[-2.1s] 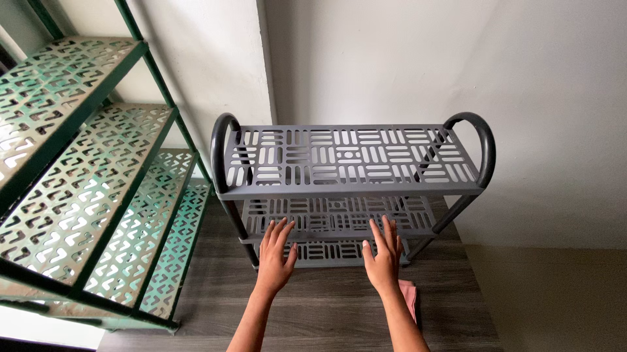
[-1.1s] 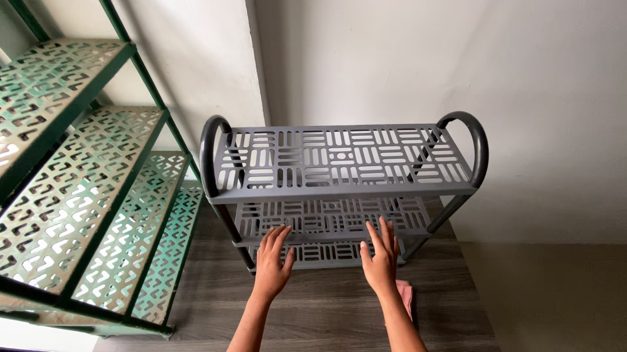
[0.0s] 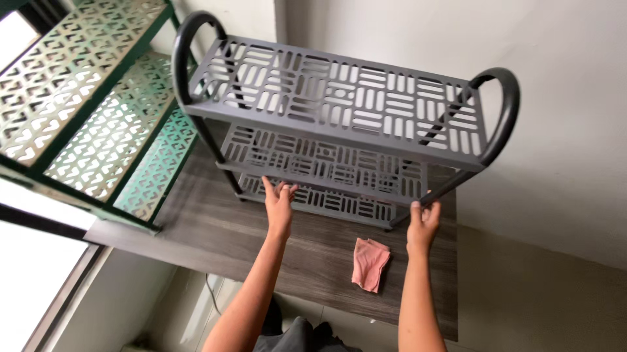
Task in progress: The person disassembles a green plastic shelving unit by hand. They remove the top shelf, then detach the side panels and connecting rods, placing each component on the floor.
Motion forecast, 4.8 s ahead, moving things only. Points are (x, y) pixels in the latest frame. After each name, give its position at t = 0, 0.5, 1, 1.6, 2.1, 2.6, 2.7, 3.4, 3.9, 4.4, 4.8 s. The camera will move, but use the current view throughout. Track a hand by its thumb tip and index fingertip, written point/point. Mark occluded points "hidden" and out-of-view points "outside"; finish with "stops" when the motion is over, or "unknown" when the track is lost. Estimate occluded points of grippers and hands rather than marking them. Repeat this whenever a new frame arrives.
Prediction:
gray plastic shelf rack: (331, 137) (332, 130) (338, 127) (340, 121) stops
green plastic shelving unit: (93, 112) (93, 112) (93, 112) (93, 112) (93, 112) outside outside (51, 126) (157, 137) (164, 141) (214, 151)
left hand: (285, 187)/(264, 177) (288, 175)/(269, 163) (294, 174)/(274, 159) (229, 220)/(218, 207) (100, 234)/(85, 227) (72, 207)/(60, 199) (72, 207)/(62, 200) (114, 232)/(109, 226) (181, 255)/(172, 248) (235, 249)/(222, 248) (232, 238)/(235, 234)
right hand: (416, 203)/(427, 192) (415, 204)/(424, 195) (418, 198)/(427, 188) (331, 227)/(334, 215) (177, 238)/(175, 220) (135, 226)/(141, 213) (140, 226)/(145, 213) (196, 226)/(197, 219) (260, 218)/(261, 208) (251, 257)/(264, 233) (271, 244)/(274, 240)

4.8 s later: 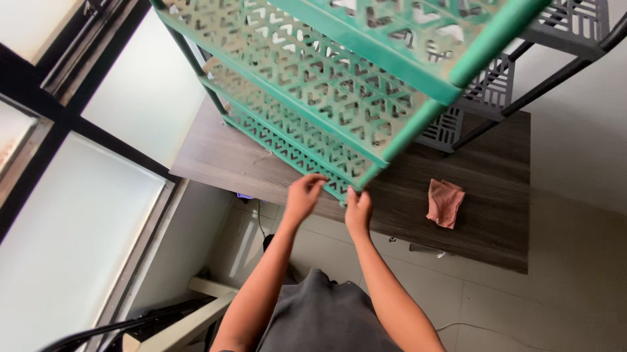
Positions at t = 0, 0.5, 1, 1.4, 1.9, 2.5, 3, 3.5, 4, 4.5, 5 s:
gray plastic shelf rack: (500, 83) (500, 83) (500, 83) (500, 83) (500, 83) (500, 83) (349, 1) outside outside outside outside
green plastic shelving unit: (328, 88) (339, 73) (352, 79) (360, 80) (356, 92) stops
left hand: (322, 182)/(323, 178) (231, 128)/(214, 109) (245, 141)/(241, 129) (255, 145)/(254, 136) (254, 144)/(253, 123) (247, 87)/(255, 77) (287, 84)/(289, 77) (256, 69)/(257, 59) (195, 75)/(195, 64) (155, 80)/(155, 67) (130, 78)/(127, 63)
right hand: (351, 189)/(351, 186) (397, 184)/(403, 180) (416, 185)/(432, 178) (395, 184)/(419, 179) (265, 155)/(259, 147) (241, 93)/(258, 78) (266, 92)/(282, 82) (269, 90)/(283, 82) (259, 73)/(261, 72) (216, 64)/(227, 58) (202, 65)/(209, 60)

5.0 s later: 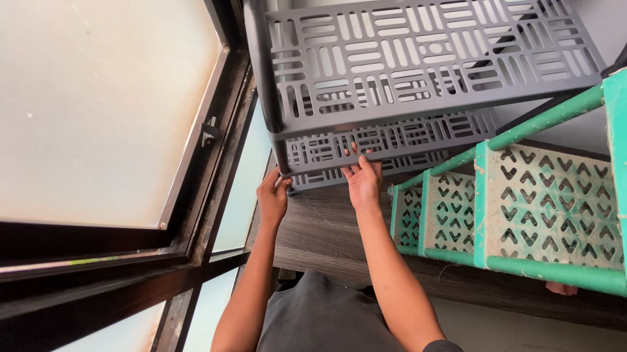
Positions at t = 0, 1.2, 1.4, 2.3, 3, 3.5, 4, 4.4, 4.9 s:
gray plastic shelf rack: (407, 98) (380, 192) (385, 191) (373, 198) (489, 281) stops
green plastic shelving unit: (534, 205) (534, 205) (534, 205) (534, 205) (534, 205) (534, 205) (534, 205) (534, 205) (549, 190)
left hand: (287, 179)/(285, 164) (314, 272)/(310, 262) (324, 271)/(318, 263) (343, 268)/(339, 256) (336, 266)/(342, 260) (396, 259)/(406, 259) (458, 264)/(457, 262) (493, 267)/(474, 261) (507, 270)/(484, 258)
right hand: (362, 158)/(367, 151) (369, 197)/(367, 179) (353, 214)/(373, 186) (364, 201)/(373, 170) (380, 250)/(374, 234) (493, 283)/(487, 274) outside outside outside

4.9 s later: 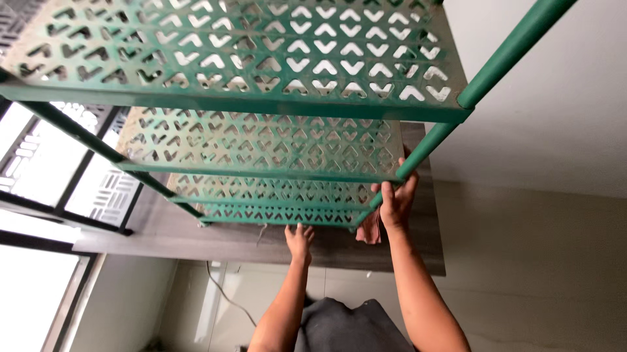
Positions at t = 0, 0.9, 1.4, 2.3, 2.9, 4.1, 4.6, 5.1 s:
green plastic shelving unit: (265, 127) (252, 113) (308, 110) (363, 106) (339, 138) (289, 149) (298, 132) (337, 142)
pink cloth: (369, 229) (369, 229) (369, 229) (369, 229) (369, 229) (369, 229) (369, 229) (348, 215)
left hand: (300, 220)/(290, 217) (274, 214)/(266, 214) (260, 199)/(246, 197) (231, 167)/(215, 155) (212, 161)/(201, 148) (185, 152)/(174, 139) (291, 218)/(297, 189) (311, 198)/(312, 187)
right hand: (386, 179)/(402, 156) (363, 150)/(385, 131) (401, 155)/(430, 137) (380, 193)/(399, 190) (345, 217)/(370, 221) (303, 208)/(329, 211) (325, 225)/(329, 218) (348, 225)/(357, 232)

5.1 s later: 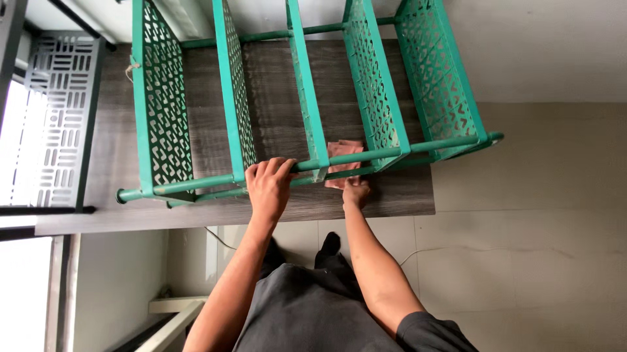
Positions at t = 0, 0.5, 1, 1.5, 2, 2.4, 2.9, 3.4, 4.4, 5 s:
green plastic shelving unit: (309, 98) (300, 100) (283, 90) (245, 92) (217, 99) (223, 86) (209, 93) (206, 98) (194, 100) (197, 99)
pink cloth: (344, 162) (358, 190) (376, 185) stops
short green plastic foot cap: (128, 196) (128, 196) (128, 196) (128, 196) (128, 196) (133, 194) (126, 197) (133, 195) (132, 194) (146, 189)
left hand: (295, 170)/(293, 158) (286, 170)/(284, 160) (266, 181)/(263, 169) (200, 183)/(191, 172) (132, 214)/(121, 198) (146, 205)/(133, 193) (140, 204)/(126, 197) (144, 204)/(135, 198) (143, 207)/(137, 203) (146, 192)/(138, 195)
right hand: (346, 174)/(357, 179) (381, 177)/(383, 166) (342, 169)/(337, 165) (281, 157)/(275, 154) (138, 199)/(139, 192) (141, 193)/(151, 193) (135, 180)/(161, 193) (142, 178)/(165, 191) (143, 179)/(165, 193) (134, 177)/(161, 189)

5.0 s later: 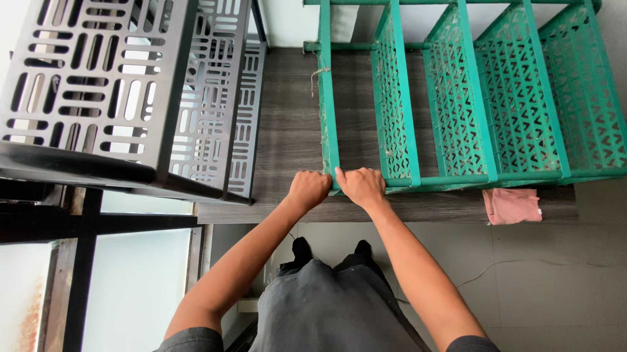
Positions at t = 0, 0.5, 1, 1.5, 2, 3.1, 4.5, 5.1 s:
short green plastic foot cap: (329, 183) (285, 169) (278, 173) (301, 172) (304, 178) (283, 191) (310, 190) (310, 190)
left hand: (324, 185)/(319, 187) (285, 170)/(279, 166) (288, 176)/(285, 152) (304, 178)/(304, 156) (309, 189)/(307, 169) (285, 195)/(278, 187) (342, 205)/(337, 189) (338, 198)/(338, 185)
right hand: (336, 170)/(351, 185) (343, 168)/(356, 179) (344, 167)/(346, 155) (316, 174)/(318, 168) (358, 155)/(351, 164) (322, 213)/(322, 210) (361, 208)/(361, 191) (349, 200)/(358, 190)

